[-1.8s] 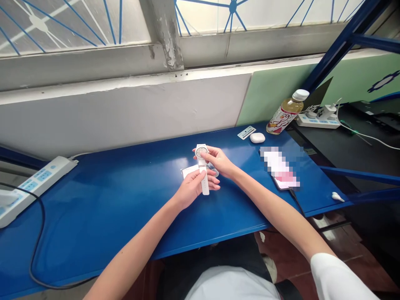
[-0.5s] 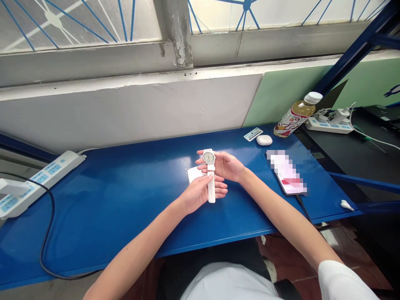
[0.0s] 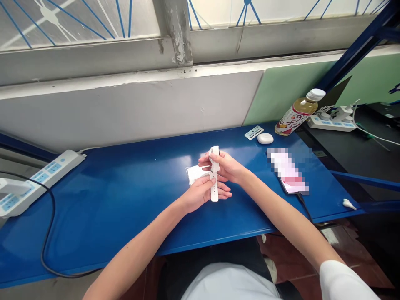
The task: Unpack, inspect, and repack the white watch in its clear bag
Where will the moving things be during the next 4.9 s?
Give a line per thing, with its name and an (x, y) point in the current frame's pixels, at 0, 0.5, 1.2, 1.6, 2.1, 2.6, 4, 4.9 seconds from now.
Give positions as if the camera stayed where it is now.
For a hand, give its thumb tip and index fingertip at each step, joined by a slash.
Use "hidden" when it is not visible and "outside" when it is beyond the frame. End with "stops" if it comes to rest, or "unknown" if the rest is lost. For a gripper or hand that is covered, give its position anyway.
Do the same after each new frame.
white wristwatch: (214, 168) (213, 166) (212, 166) (213, 168) (217, 158) (210, 166) stops
left hand: (219, 178)/(226, 181) (221, 179)/(228, 183) (219, 180)/(225, 177) (220, 183)/(226, 183) (211, 176)/(221, 168) (219, 180)/(224, 177) (216, 173)/(227, 179) (217, 174)/(227, 181)
right hand: (209, 154)/(206, 158) (209, 158)/(199, 155) (215, 146)/(199, 154) (215, 148)/(203, 153) (221, 141)/(217, 147) (205, 160)/(199, 162) (222, 138)/(200, 157) (224, 138)/(202, 156)

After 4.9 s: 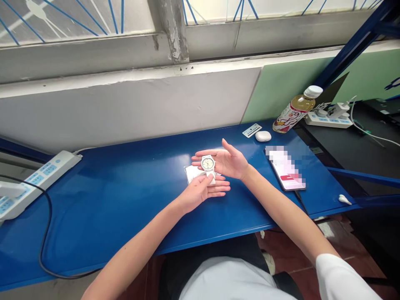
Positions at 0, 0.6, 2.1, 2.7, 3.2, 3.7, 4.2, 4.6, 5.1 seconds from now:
white wristwatch: (209, 167) (201, 162) (213, 166) (212, 168) (212, 168) (209, 170) (212, 170) (208, 171) (208, 170)
clear plastic bag with white card insert: (196, 173) (196, 173) (205, 169) stops
left hand: (216, 173)/(225, 179) (204, 170)/(207, 163) (204, 175)/(204, 162) (207, 177)/(208, 163) stops
right hand: (221, 137)/(200, 155) (208, 160)/(198, 151) (226, 168)/(221, 165) (222, 174)/(213, 169) (220, 179)/(213, 162) (214, 191)/(210, 172) (220, 172)/(217, 164) (216, 177)/(209, 168) (217, 175)/(208, 170)

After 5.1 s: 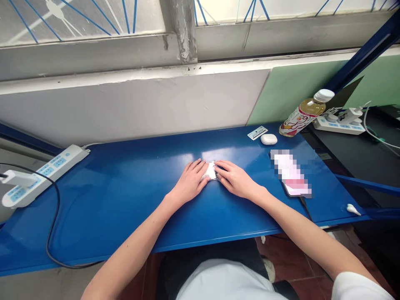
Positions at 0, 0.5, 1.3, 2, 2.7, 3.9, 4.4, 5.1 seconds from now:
white wristwatch: (211, 171) (210, 171) (213, 171) (218, 173) stops
clear plastic bag with white card insert: (211, 171) (210, 171) (213, 171) (217, 171) (215, 176) stops
left hand: (210, 178)/(211, 165) (210, 178)/(210, 166) (212, 179)/(212, 165) (205, 174)/(209, 171) (209, 172)/(207, 168) (204, 174)/(204, 165) (212, 192)/(208, 159) (212, 194)/(208, 160)
right hand: (220, 176)/(211, 171) (217, 179)/(210, 169) (223, 171)/(213, 166) (226, 162)/(226, 162) (223, 163)/(218, 161) (221, 183)/(217, 160) (224, 191)/(218, 158) (226, 191)/(220, 158)

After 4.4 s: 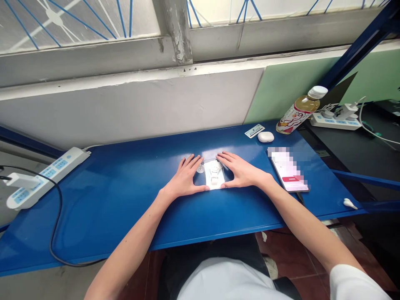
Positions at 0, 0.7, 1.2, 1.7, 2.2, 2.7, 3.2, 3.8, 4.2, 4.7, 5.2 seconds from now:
left hand: (210, 189)/(205, 158) (210, 192)/(206, 158) (207, 189)/(204, 158) (203, 178)/(202, 162) (204, 184)/(203, 164) (204, 186)/(204, 164) (204, 186)/(203, 165) (203, 182)/(204, 162) (203, 180)/(204, 163) (202, 187)/(201, 164) (204, 185)/(201, 164)
right hand: (222, 189)/(215, 157) (223, 188)/(218, 157) (223, 180)/(218, 162) (228, 181)/(219, 161) (227, 184)/(221, 162) (228, 186)/(220, 161) (229, 187)/(219, 159) (225, 169)/(219, 163) (224, 181)/(219, 162) (226, 187)/(220, 161) (226, 187)/(220, 162)

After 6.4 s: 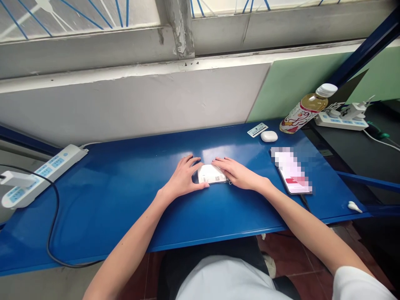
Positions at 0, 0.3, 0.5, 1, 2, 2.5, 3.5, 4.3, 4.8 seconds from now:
white wristwatch: hidden hidden hidden hidden hidden (219, 169) (224, 168) (243, 137) (225, 162)
clear plastic bag with white card insert: (212, 173) (212, 174) (213, 173) (211, 172) (209, 170) (210, 170) (210, 170) (209, 170) (204, 170)
left hand: (209, 187)/(206, 166) (209, 187)/(205, 167) (209, 187)/(205, 167) (205, 183)/(202, 165) (205, 180)/(203, 162) (204, 181)/(203, 162) (205, 182)/(204, 163) (204, 180)/(202, 157) (209, 176)/(211, 161)
right hand: (223, 171)/(209, 165) (223, 170)/(208, 164) (223, 169)/(208, 164) (226, 166)/(216, 165) (221, 172)/(217, 169) (230, 172)/(226, 168) (227, 173)/(223, 167) (250, 142)/(244, 135) (220, 166)/(222, 160)

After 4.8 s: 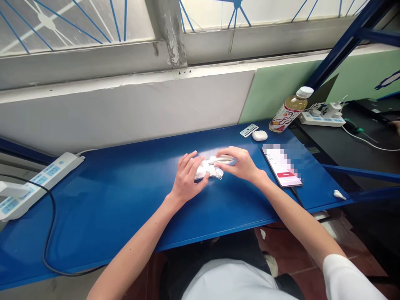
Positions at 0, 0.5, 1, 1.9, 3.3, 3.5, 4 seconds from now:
white wristwatch: (220, 160) (209, 157) (205, 159) (209, 158) (210, 158) (218, 146) (206, 161)
left hand: (206, 174)/(207, 160) (213, 171)/(220, 175) (212, 169)/(217, 173) (209, 169)/(213, 168) (207, 167)/(218, 178) (194, 160)/(215, 167) (209, 171)/(214, 168)
right hand: (215, 164)/(217, 158) (201, 148)/(199, 152) (210, 143)/(194, 148) (211, 144)/(207, 145) (215, 139)/(203, 143) (222, 133)/(221, 135) (204, 152)/(197, 157)

